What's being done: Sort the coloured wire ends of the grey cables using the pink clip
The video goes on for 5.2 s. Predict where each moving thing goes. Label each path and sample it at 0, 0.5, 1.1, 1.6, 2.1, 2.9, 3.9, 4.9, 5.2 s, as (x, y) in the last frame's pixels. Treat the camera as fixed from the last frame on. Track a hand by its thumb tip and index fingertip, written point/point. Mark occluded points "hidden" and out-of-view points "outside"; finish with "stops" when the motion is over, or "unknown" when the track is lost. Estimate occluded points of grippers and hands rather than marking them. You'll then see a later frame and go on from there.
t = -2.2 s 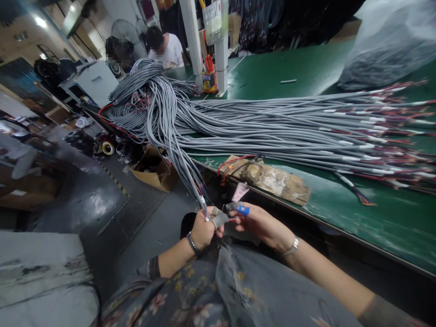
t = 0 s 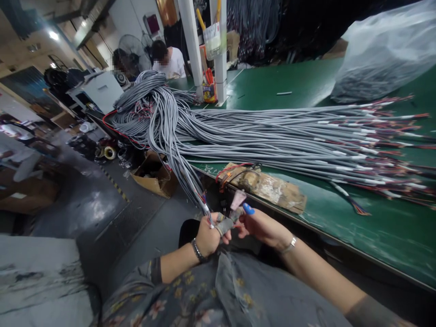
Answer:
left hand: (235, 219)/(229, 230) (243, 229)/(229, 235) (240, 232)/(231, 240) (224, 213)/(223, 225) (235, 223)/(227, 232) (240, 232)/(230, 240) (234, 223)/(228, 234) (229, 218)/(224, 230) (226, 216)/(223, 229)
right hand: (241, 205)/(235, 219) (236, 213)/(239, 223) (226, 221)/(232, 225) stops

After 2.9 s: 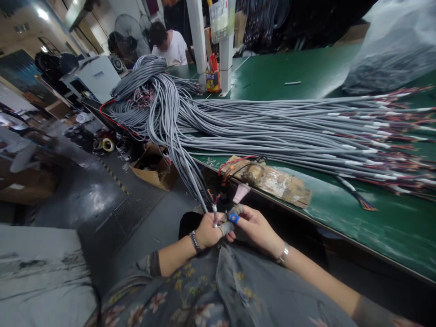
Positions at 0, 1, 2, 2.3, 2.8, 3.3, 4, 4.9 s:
grey cables with coloured wire ends: (215, 214) (209, 213) (206, 212) (205, 211) (211, 201) stops
left hand: (242, 225)/(231, 233) (237, 216)/(230, 227) (231, 211)/(225, 223) (228, 210)/(224, 222) (237, 208)/(234, 216) (240, 209)/(234, 216) (237, 208)/(231, 217) (240, 205)/(233, 215)
right hand: (228, 214)/(233, 219) (227, 212)/(233, 216) (229, 211)/(232, 216) (230, 213)/(234, 218) (248, 187)/(235, 199) (249, 185)/(237, 194) (245, 189)/(237, 194) (247, 184)/(234, 190)

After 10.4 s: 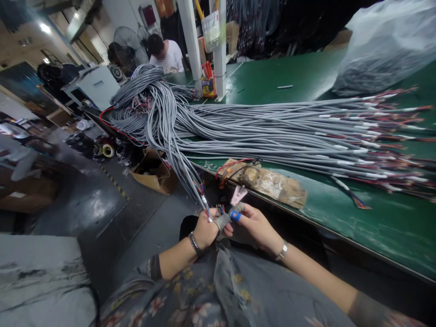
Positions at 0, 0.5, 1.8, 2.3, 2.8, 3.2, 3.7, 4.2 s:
grey cables with coloured wire ends: (208, 213) (203, 211) (208, 208) (206, 211) (207, 209) (208, 212) (210, 219) (210, 226)
left hand: (234, 213)/(228, 223) (225, 207)/(223, 216) (235, 208)/(231, 216) (231, 206)/(229, 213) (232, 205)/(229, 213) (233, 208)/(229, 218) (233, 215)/(237, 218) (244, 233)/(243, 219)
right hand: (229, 213)/(233, 216) (232, 211)/(235, 215) (247, 185)/(231, 196) (241, 191)/(234, 197) unknown

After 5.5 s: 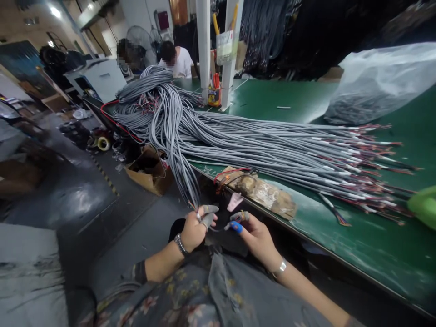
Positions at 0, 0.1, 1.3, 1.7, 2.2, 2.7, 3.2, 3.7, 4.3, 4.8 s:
grey cables with coloured wire ends: (199, 214) (199, 215) (201, 217) (205, 220) (208, 221) (203, 219) (200, 217) (200, 217) (200, 218) (209, 222)
left hand: (216, 212)/(218, 212) (218, 213)/(220, 211) (222, 218)/(218, 226) (228, 223)/(221, 232) (230, 225)/(222, 231) (223, 219)/(217, 229) (219, 217)/(214, 225) (219, 216)/(215, 224) (219, 218)/(213, 227) (232, 230)/(220, 240)
right hand: (231, 222)/(230, 222) (229, 224)/(229, 224) (224, 221)/(227, 227) (223, 219)/(225, 222) (221, 216)/(223, 223) (222, 218)/(223, 223) (222, 218)/(223, 223) (221, 219)/(224, 224) (225, 220)/(225, 225) (224, 216)/(227, 222)

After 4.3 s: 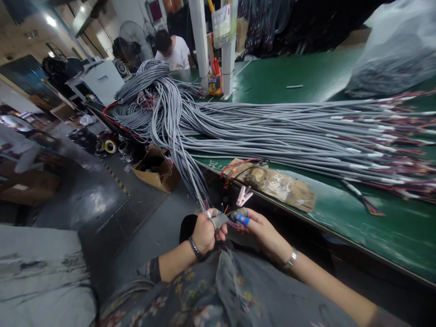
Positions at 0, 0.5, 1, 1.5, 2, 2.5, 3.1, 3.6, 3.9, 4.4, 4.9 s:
grey cables with coloured wire ends: (208, 214) (218, 219) (217, 207) (218, 203) (218, 204) (216, 207) (216, 203) (214, 211) (215, 211) (218, 209) (213, 210)
left hand: (228, 214)/(223, 223) (243, 225)/(231, 237) (238, 215)/(232, 218) (238, 211)/(232, 214) (237, 212)/(232, 215) (237, 213)/(230, 219) (234, 212)/(229, 214) (237, 217)/(230, 223) (239, 211)/(230, 220) (241, 209)/(232, 217) (235, 208)/(228, 217)
right hand: (235, 216)/(235, 220) (233, 212)/(238, 218) (250, 189)/(236, 198) (251, 188)/(236, 199) (249, 186)/(236, 194) (249, 192)/(239, 197) (247, 189)/(237, 192) (249, 189)/(238, 197) stops

